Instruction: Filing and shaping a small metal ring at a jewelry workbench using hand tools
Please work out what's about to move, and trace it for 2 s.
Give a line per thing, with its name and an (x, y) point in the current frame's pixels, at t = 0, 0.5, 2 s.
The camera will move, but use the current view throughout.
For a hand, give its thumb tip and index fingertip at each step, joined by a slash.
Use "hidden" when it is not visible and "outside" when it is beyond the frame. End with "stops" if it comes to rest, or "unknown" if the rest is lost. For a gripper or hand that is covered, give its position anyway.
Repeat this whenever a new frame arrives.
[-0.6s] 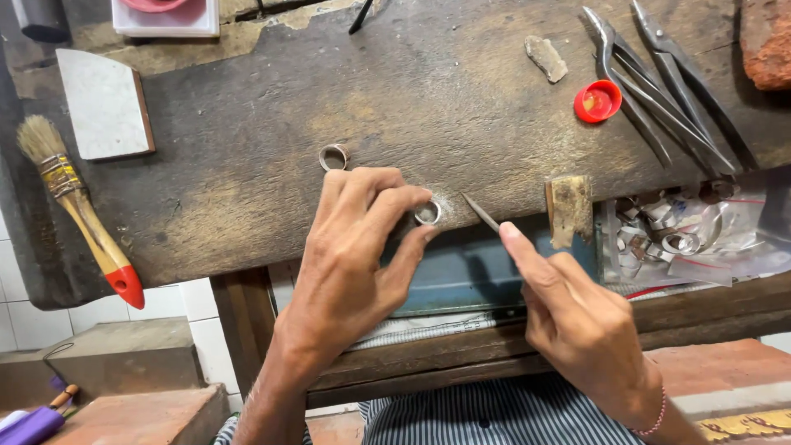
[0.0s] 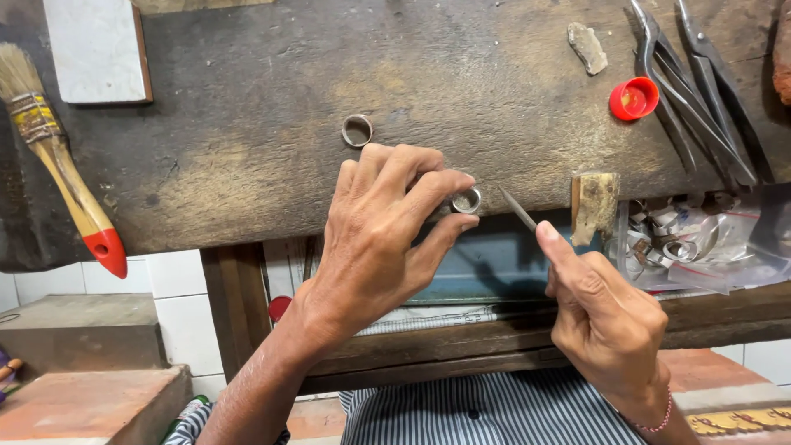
slim metal hand file: (524, 215) (500, 217) (488, 212)
left hand: (476, 215)/(466, 186) (468, 212)/(458, 186) (457, 206)/(441, 200)
right hand: (563, 262)/(548, 233) (563, 259)/(527, 235) (580, 247)/(500, 221)

